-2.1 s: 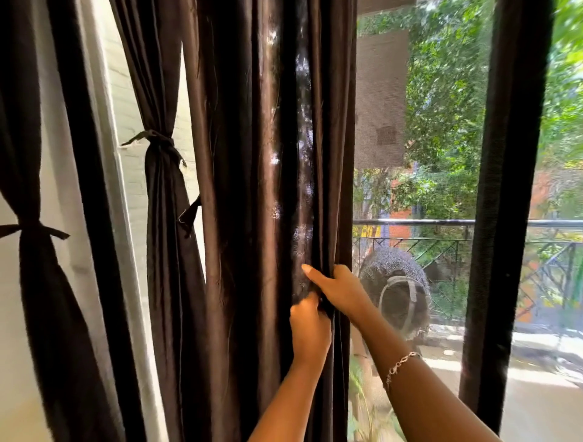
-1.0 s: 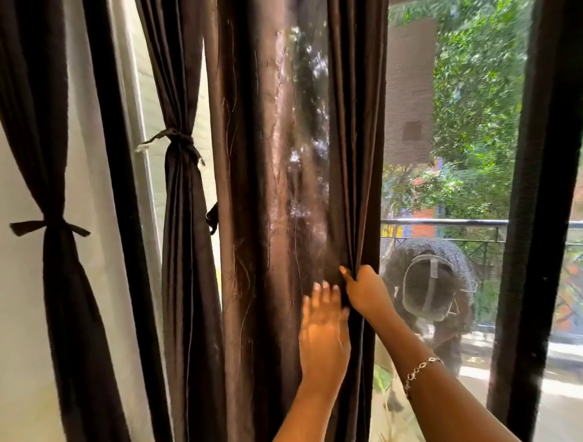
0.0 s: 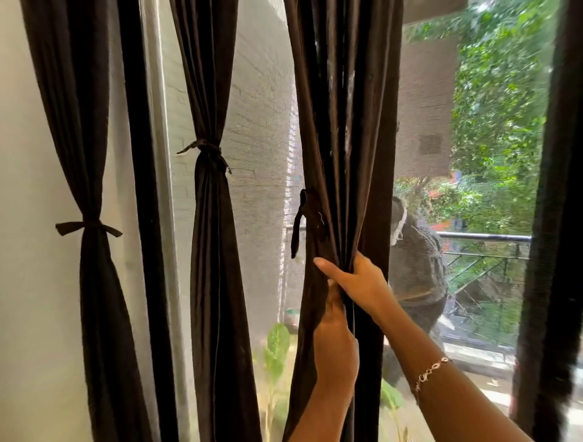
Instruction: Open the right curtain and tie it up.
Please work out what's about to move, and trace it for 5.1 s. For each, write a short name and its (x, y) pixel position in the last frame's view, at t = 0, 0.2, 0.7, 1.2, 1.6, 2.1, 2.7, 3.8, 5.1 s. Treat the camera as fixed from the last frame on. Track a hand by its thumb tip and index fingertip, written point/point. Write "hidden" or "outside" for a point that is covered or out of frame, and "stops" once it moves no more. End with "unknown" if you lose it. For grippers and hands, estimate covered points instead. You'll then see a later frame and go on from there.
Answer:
dark brown curtain: (346, 219) (349, 218) (345, 201) (353, 204) (354, 203) (345, 197) (325, 186) (320, 180) (321, 169)
dark fabric tieback strap: (301, 214) (301, 214) (301, 214) (315, 208) (300, 202) (304, 211) (270, 211) (301, 206) (316, 199)
left hand: (344, 307)/(333, 276) (350, 316)/(338, 275) (366, 212)/(306, 192) (319, 213)/(321, 201) (305, 201)/(331, 204) (331, 208)/(332, 209) (299, 211)/(313, 213) (337, 202)/(346, 207) (328, 227)/(306, 196)
right hand: (317, 258)/(327, 256) (342, 264)/(345, 268) (341, 273)/(340, 268) (344, 269)/(343, 269) (343, 264)/(342, 265) (329, 272)/(330, 266) (347, 178)/(341, 179) (313, 222)/(319, 196) (322, 224)/(328, 183)

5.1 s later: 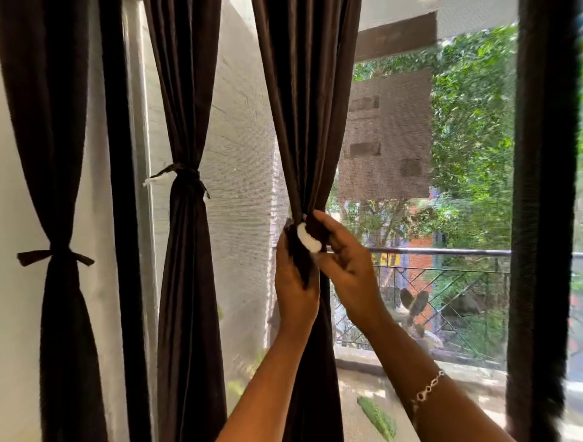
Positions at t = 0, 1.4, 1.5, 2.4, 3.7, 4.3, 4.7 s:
dark brown curtain: (308, 196) (324, 201) (324, 202) (331, 184) (325, 203) (325, 203) (329, 203)
dark fabric tieback strap: (305, 232) (321, 230) (322, 233) (332, 221) (316, 232) (328, 224) (326, 220)
left hand: (316, 254)/(293, 223) (315, 222)/(319, 225) (312, 226)/(327, 220) (323, 230)/(319, 205) (300, 228)/(300, 233) (286, 217)/(281, 225) (339, 284)/(327, 262)
right hand: (311, 253)/(315, 210) (327, 255)/(323, 250) (331, 259)/(327, 254) (325, 203)/(327, 201) (325, 234)/(326, 244) (371, 218)/(379, 225) (350, 254)/(352, 264)

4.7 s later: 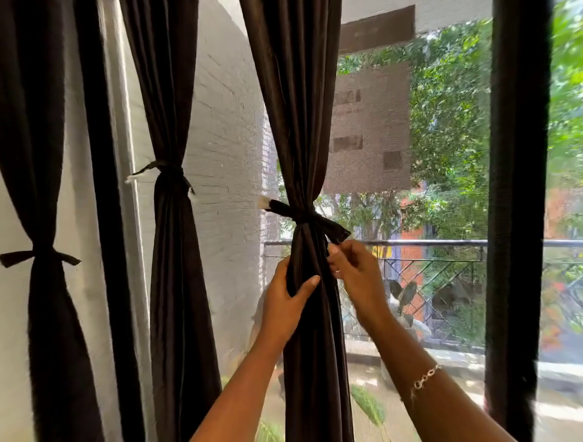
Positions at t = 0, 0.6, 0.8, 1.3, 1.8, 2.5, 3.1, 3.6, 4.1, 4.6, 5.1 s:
dark brown curtain: (303, 196) (310, 174) (310, 131) (293, 75) (286, 2) outside outside (440, 252) stops
left hand: (318, 275)/(307, 255) (309, 203)/(280, 164) (313, 150)/(280, 107) (294, 42)/(243, 10) (328, 14)/outside outside outside (480, 111)/(450, 54) (513, 340)/(448, 260) outside outside
right hand: (329, 246)/(330, 256) (322, 216)/(317, 192) (321, 161)/(318, 132) (311, 7)/outside outside outside outside (471, 56)/(491, 9) (517, 307)/(532, 246) outside outside

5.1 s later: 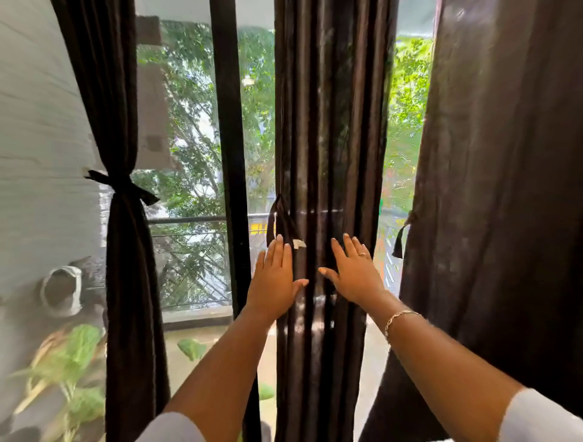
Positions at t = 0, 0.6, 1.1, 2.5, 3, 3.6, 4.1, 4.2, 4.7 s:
dark brown curtain: (328, 210) (328, 210) (332, 115) (261, 45) (266, 57) (263, 34) (278, 38) (275, 38) (265, 33)
left hand: (306, 273)/(286, 238) (295, 178)/(286, 147) (296, 81)/(291, 48) (142, 13)/outside (165, 30)/outside (160, 2)/outside (193, 22)/(185, 21) (195, 25)/(193, 31) (185, 22)/(194, 30)
right hand: (320, 265)/(334, 235) (302, 168)/(315, 139) (295, 59)/(316, 46) outside (249, 11)/(253, 6) outside (302, 6)/outside (303, 6)/outside outside

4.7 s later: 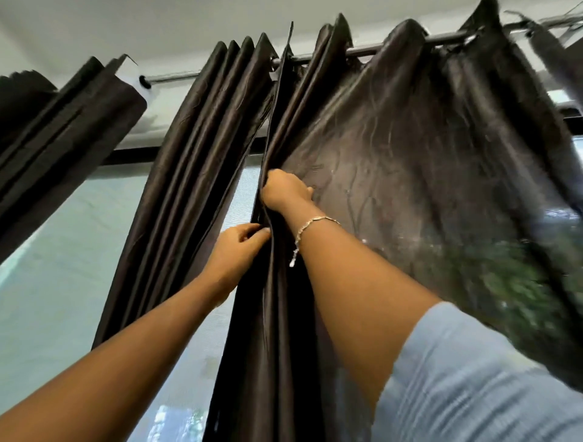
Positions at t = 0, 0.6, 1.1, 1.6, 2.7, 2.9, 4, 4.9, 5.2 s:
dark brown curtain: (383, 228) (405, 241) (376, 249) (321, 254) (303, 347) (350, 418) outside outside outside
left hand: (269, 227)/(279, 234) (287, 212)/(294, 239) (274, 213)/(273, 241) (253, 209)/(271, 241) (249, 266)/(257, 234) (259, 290)/(267, 263) outside outside outside
right hand: (271, 185)/(268, 181) (450, 189)/(483, 158) (381, 194)/(376, 189) (293, 172)/(302, 174) (359, 211)/(349, 196) (411, 265)/(409, 252) outside outside outside

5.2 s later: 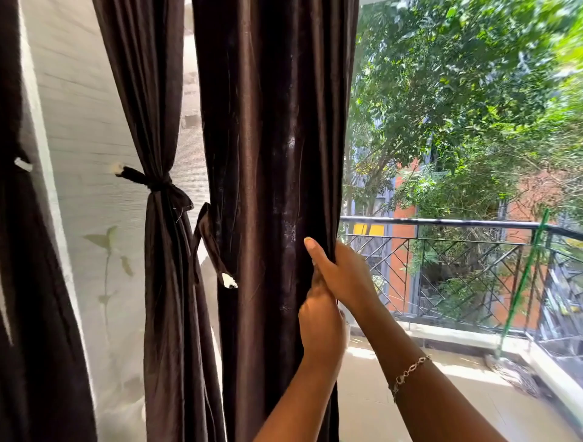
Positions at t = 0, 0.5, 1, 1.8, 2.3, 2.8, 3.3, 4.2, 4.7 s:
dark brown curtain: (278, 219) (279, 227) (275, 229) (264, 209) (278, 202) (274, 208) (279, 207) (277, 206) (284, 204)
dark fabric tieback strap: (208, 237) (208, 237) (208, 237) (189, 213) (221, 212) (211, 214) (239, 213) (221, 286) (258, 208)
left hand: (330, 288)/(320, 261) (269, 271)/(225, 247) (316, 297)/(306, 259) (217, 226)/(186, 217) (230, 208)/(223, 209) (218, 210)/(209, 217) (274, 214)/(250, 234) (249, 227)/(253, 215) (280, 208)/(279, 214)
right hand: (309, 238)/(312, 253) (326, 251)/(326, 260) (300, 237)/(308, 271) (310, 246)/(316, 263) (303, 246)/(306, 258) (296, 251)/(298, 256) (260, 257)/(263, 246) (278, 222)/(274, 213) (277, 285)/(280, 252)

